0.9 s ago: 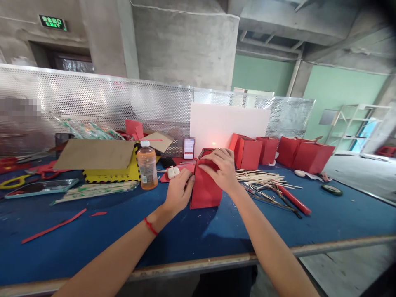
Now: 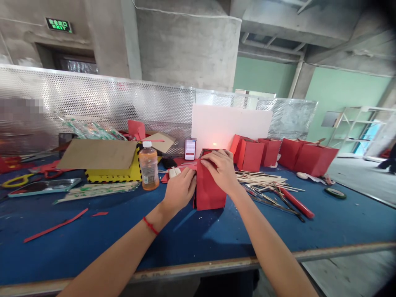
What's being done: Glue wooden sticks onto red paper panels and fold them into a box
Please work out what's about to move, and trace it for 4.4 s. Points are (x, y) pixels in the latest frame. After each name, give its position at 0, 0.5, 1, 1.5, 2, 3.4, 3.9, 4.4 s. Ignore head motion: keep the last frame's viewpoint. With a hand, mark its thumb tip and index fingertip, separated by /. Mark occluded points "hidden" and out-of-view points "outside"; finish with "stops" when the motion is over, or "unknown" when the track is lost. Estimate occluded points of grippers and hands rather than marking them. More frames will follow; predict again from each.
red paper box: (210, 183) (210, 184) (211, 184) (208, 184) (209, 184) (209, 180) (201, 174) (196, 178)
left hand: (195, 176)/(196, 176) (196, 178)/(196, 181) (197, 178)/(196, 183) (196, 178)/(195, 183) (195, 180)/(195, 182) (196, 179)/(194, 183) (194, 180)/(191, 186) (195, 183)/(193, 189)
right hand: (203, 158)/(201, 161) (200, 161)/(202, 159) (202, 162)/(201, 160) (202, 162)/(201, 158) (200, 166)/(199, 160) (218, 156)/(227, 143) (223, 159)/(218, 152) (218, 163)/(215, 156)

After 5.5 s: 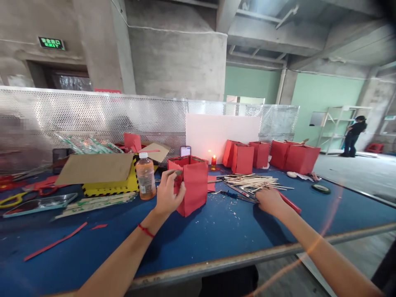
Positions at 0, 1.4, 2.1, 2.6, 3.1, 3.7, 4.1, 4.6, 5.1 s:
stick tool with blue wrapping: (243, 197) (218, 160) (223, 167) (222, 167) (226, 165) (223, 163) (223, 167) stops
left hand: (181, 182)/(180, 173) (171, 176)/(166, 167) (174, 179)/(174, 168) (170, 177)/(168, 168) (171, 177)/(169, 168) (173, 177)/(172, 167) stops
right hand: (262, 201)/(258, 200) (226, 171)/(221, 172) (229, 179)/(224, 179) (228, 179)/(223, 179) (228, 176)/(225, 174) stops

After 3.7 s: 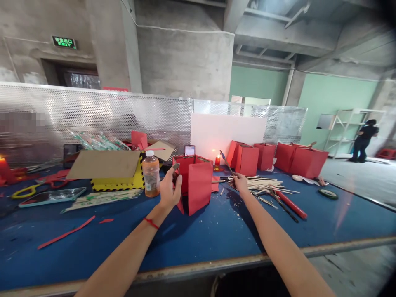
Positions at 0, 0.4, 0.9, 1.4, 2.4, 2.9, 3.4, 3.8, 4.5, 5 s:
left hand: (179, 176)/(177, 166) (179, 177)/(177, 166) (180, 177)/(178, 166) (179, 176)/(179, 165) (179, 175)/(178, 165) (178, 175)/(178, 165) (177, 176)/(178, 165) (177, 175)/(179, 165) (170, 168)/(171, 163) (171, 167)/(174, 157)

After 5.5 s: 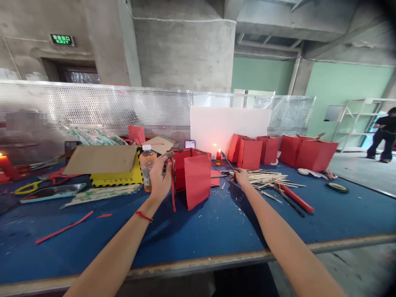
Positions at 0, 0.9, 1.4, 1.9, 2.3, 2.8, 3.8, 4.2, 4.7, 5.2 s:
red paper box: (192, 177) (192, 177) (192, 178) (192, 177) (186, 177) (185, 178) (184, 179) (184, 179) (183, 178) (180, 178)
stick tool with blue wrapping: (228, 163) (228, 163) (231, 140) (225, 136) (212, 149) (199, 171) (198, 169) (198, 168) (198, 171) (206, 170)
left hand: (170, 162)/(172, 155) (169, 161)/(173, 155) (169, 160)/(173, 156) (169, 160)/(174, 156) (167, 159)/(174, 160) (167, 158)/(173, 162) (166, 159)/(173, 163) (166, 159)/(173, 163) (166, 158)/(172, 162) (160, 156)/(167, 160)
right hand: (234, 171)/(230, 168) (233, 171)/(229, 169) (235, 155)/(235, 164) (223, 157)/(220, 166) (219, 160)/(216, 168) (208, 172)/(217, 182) (209, 170)/(209, 170) (209, 170)/(208, 166) (212, 171)/(212, 172) (218, 171)/(218, 168)

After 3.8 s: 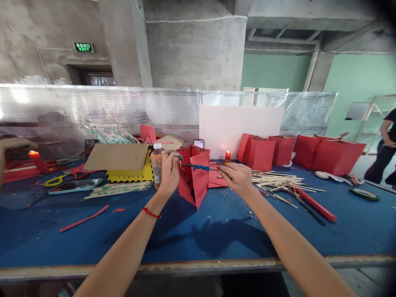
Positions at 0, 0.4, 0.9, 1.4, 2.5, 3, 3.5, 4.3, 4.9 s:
stick tool with blue wrapping: (207, 168) (207, 167) (208, 170) (215, 170) (209, 169) (207, 169) (206, 172) (214, 171) (209, 169)
right hand: (218, 170)/(219, 169) (219, 169)/(218, 165) (223, 171)/(222, 171) (228, 171)/(229, 168) (221, 171)/(222, 170) (220, 171)/(221, 169) (221, 172)/(223, 174) (225, 171)/(227, 173) (220, 171)/(221, 170)

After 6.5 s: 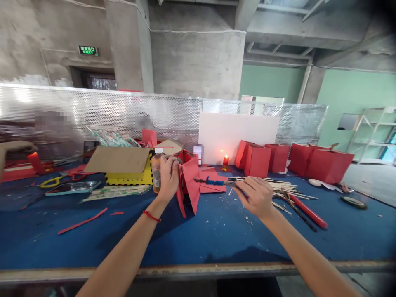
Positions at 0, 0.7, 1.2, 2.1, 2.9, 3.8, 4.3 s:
red paper box: (189, 182) (192, 183) (195, 186) (192, 188) (192, 190) (184, 179) (180, 178)
stick tool with blue wrapping: (220, 182) (201, 148) (188, 154) (182, 155) (186, 157) (192, 155) (191, 156)
left hand: (177, 160)/(181, 164) (181, 162)/(184, 167) (179, 160)/(183, 165) (177, 162)/(181, 166) (176, 162)/(181, 165) (179, 153)/(186, 158) (178, 157)/(185, 159)
right hand: (234, 186)/(234, 186) (190, 165)/(191, 165) (184, 166)/(186, 168) (182, 166)/(184, 169) (183, 165)/(183, 167) (182, 159)/(182, 161) (181, 162)/(182, 164)

